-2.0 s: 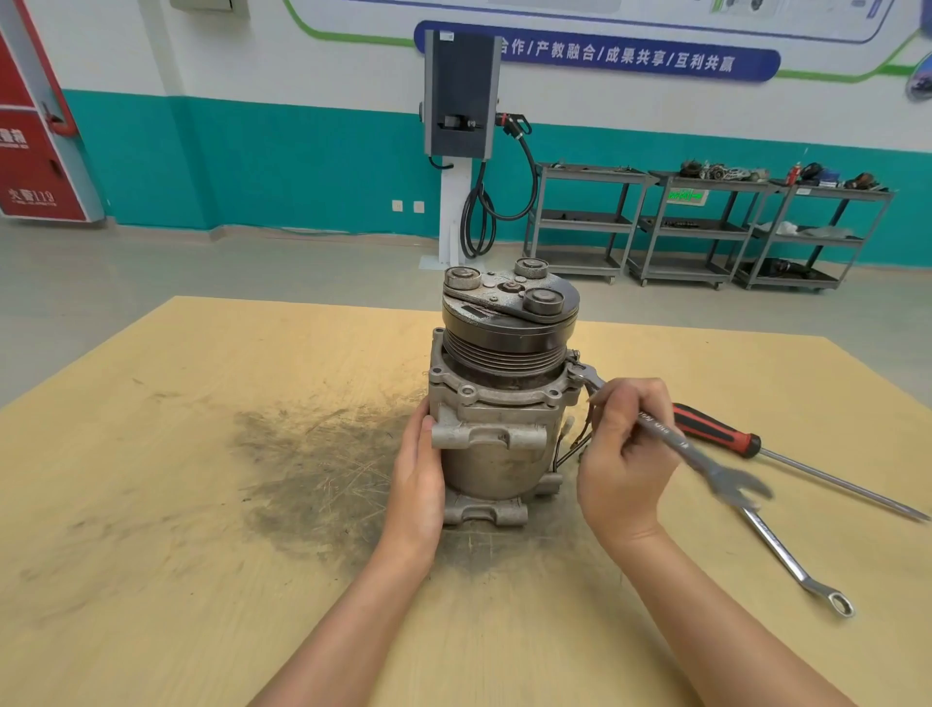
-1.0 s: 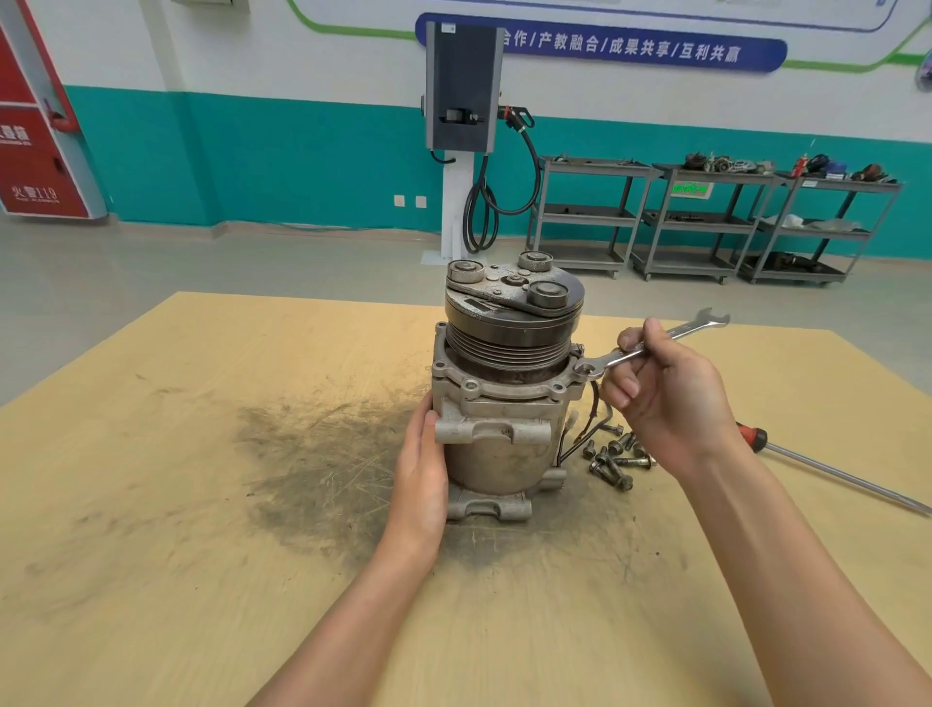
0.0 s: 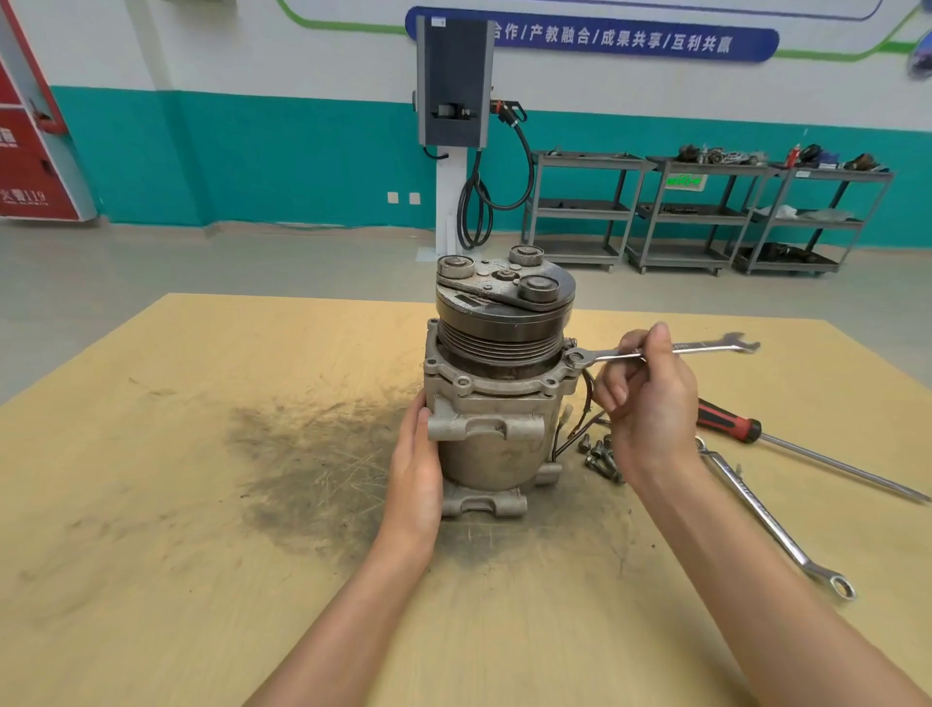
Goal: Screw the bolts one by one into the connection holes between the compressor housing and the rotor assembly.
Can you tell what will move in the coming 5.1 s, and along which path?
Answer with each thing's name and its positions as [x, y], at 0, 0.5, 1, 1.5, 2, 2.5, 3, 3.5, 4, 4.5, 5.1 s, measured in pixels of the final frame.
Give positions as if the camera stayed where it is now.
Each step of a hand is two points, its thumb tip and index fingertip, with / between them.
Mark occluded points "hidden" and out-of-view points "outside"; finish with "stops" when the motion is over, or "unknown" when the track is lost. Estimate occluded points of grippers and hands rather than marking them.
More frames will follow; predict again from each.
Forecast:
open-end wrench: [663, 350] [682, 405] [684, 367] [640, 405] [679, 334] [618, 320] [677, 375] [643, 342] [687, 375] [673, 403] [686, 379]
right hand: [655, 327]/[620, 351] [626, 359]/[610, 379] [665, 340]/[623, 358] [596, 355]/[586, 382] [673, 312]/[627, 339] [607, 303]/[595, 331] [659, 341]/[612, 361] [631, 321]/[604, 342] [661, 345]/[618, 362] [625, 365]/[602, 374] [677, 346]/[611, 362]

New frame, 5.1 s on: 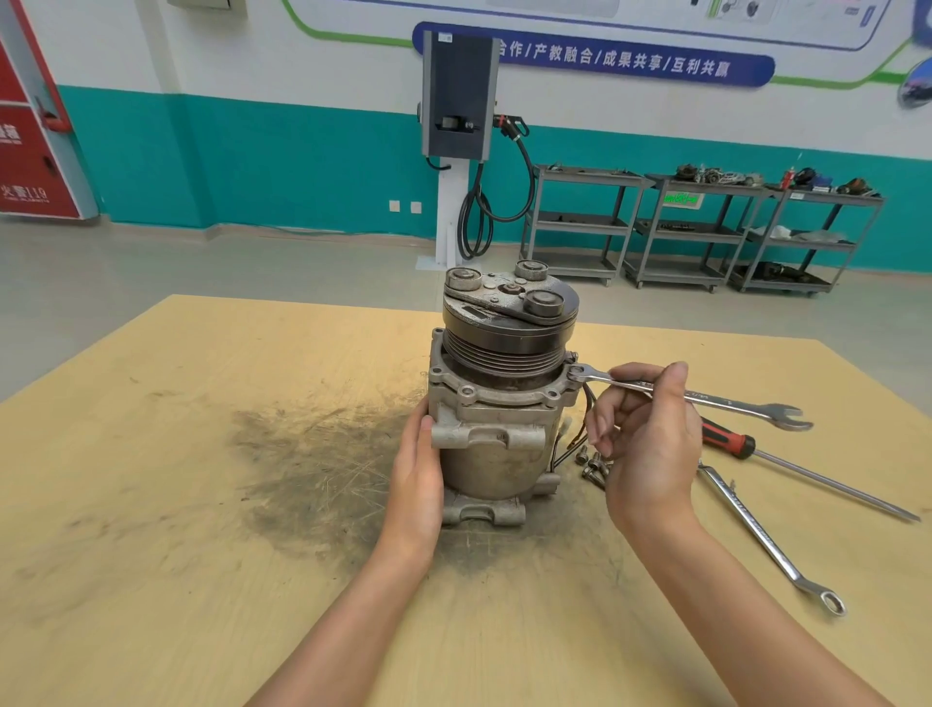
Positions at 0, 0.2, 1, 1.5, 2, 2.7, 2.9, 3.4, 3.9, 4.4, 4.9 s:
open-end wrench: [687, 396] [680, 387] [673, 382] [685, 400] [740, 342] [709, 529] stops
left hand: [430, 413]/[433, 391] [428, 413]/[430, 391] [429, 412]/[434, 391] [430, 411]/[434, 391] [429, 412]/[431, 391] [429, 411]/[433, 390] [429, 410]/[434, 389] [431, 418]/[434, 395] [397, 443]/[386, 423] [352, 438]/[354, 404] [367, 435]/[371, 398]
right hand: [675, 362]/[611, 376] [668, 359]/[613, 370] [655, 357]/[611, 370] [652, 368]/[607, 375] [706, 320]/[665, 351] [688, 495]/[714, 533] [643, 441]/[667, 463] [559, 366]/[572, 343] [571, 354]/[540, 343] [560, 343]/[520, 328] [545, 347]/[506, 347]

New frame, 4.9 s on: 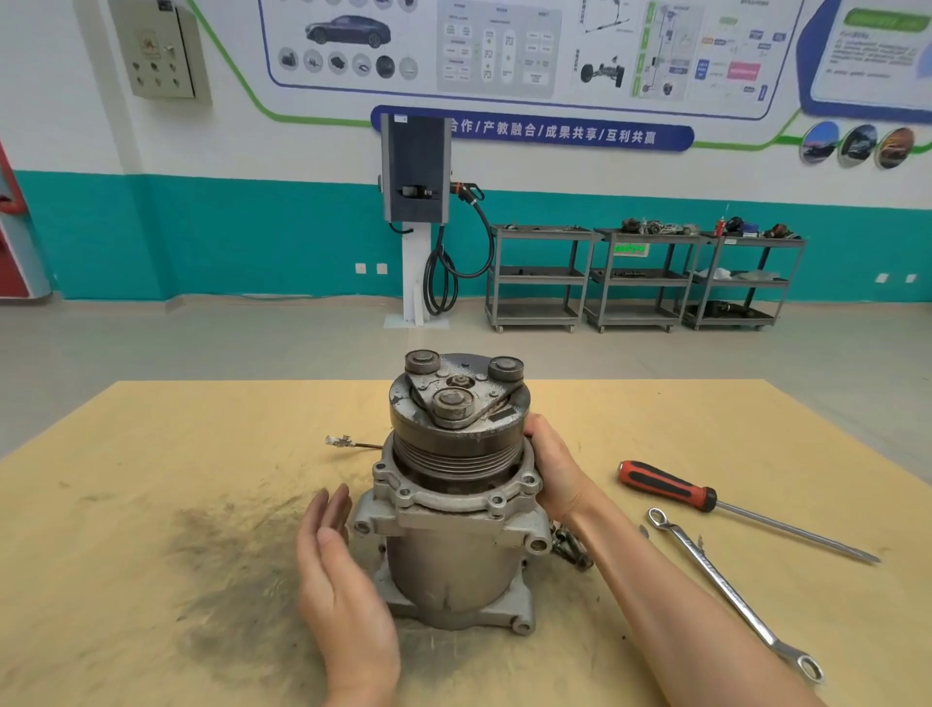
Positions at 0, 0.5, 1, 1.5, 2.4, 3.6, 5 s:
steel flange bolt: hidden hidden hidden hidden [561, 530] [532, 405] [528, 421]
left hand: [319, 530]/[323, 489] [336, 524]/[349, 485] [339, 524]/[359, 484] [344, 529]/[355, 487] [350, 526]/[364, 486] [358, 526]/[373, 489] [358, 528]/[368, 492]
right hand: [497, 422]/[460, 423] [575, 487]/[571, 483] [576, 542]/[587, 526] [610, 532]/[624, 517] [567, 531]/[561, 523] [519, 408]/[520, 411] [533, 409]/[516, 405]

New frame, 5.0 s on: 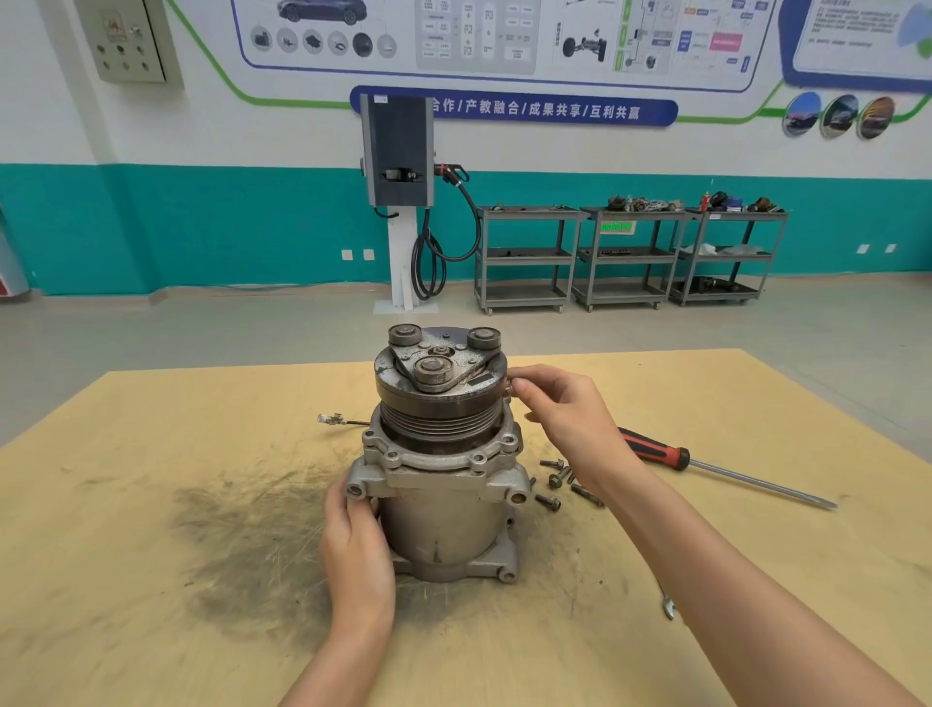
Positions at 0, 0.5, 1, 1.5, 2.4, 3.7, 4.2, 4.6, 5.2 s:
steel flange bolt: hidden hidden hidden hidden hidden hidden [547, 501] [542, 413] [515, 430]
right hand: [513, 378]/[496, 374] [502, 382]/[490, 378] [509, 378]/[484, 376] [506, 379]/[485, 372] [505, 385]/[487, 380] [508, 385]/[503, 382] [549, 498]/[555, 491] [548, 421]/[548, 417] [519, 422]/[516, 424]

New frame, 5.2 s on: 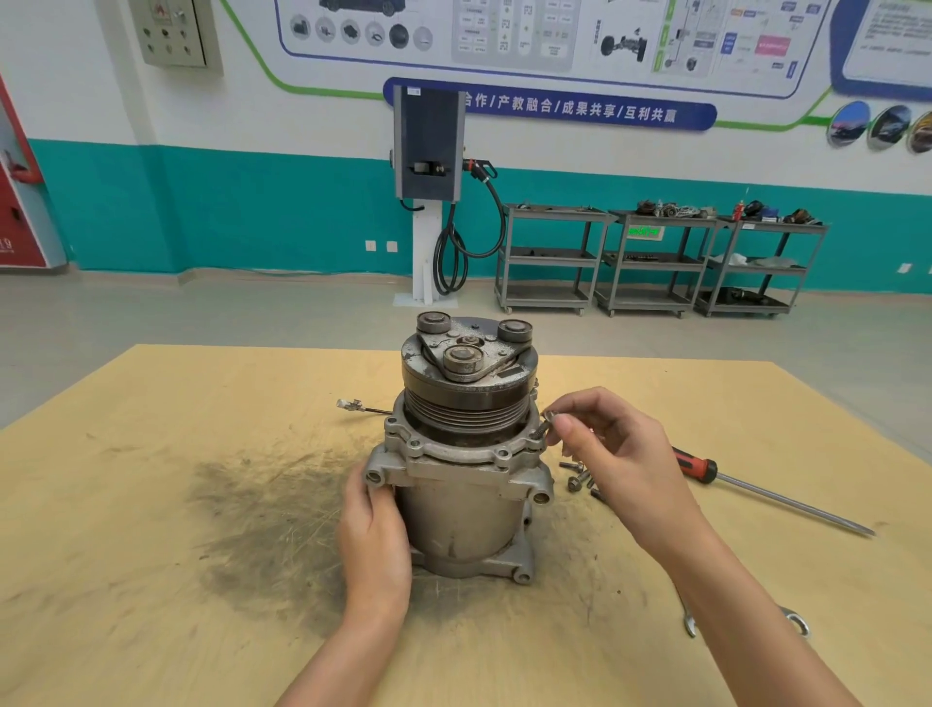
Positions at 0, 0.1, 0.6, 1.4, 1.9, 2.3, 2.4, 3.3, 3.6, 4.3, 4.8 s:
right hand: [547, 419]/[544, 421] [538, 417]/[537, 418] [537, 378]/[505, 376] [530, 381]/[515, 378] [525, 381]/[519, 382] [524, 381]/[522, 383] [529, 378]/[520, 381] [530, 381]/[512, 381] [529, 379]/[516, 383] stops

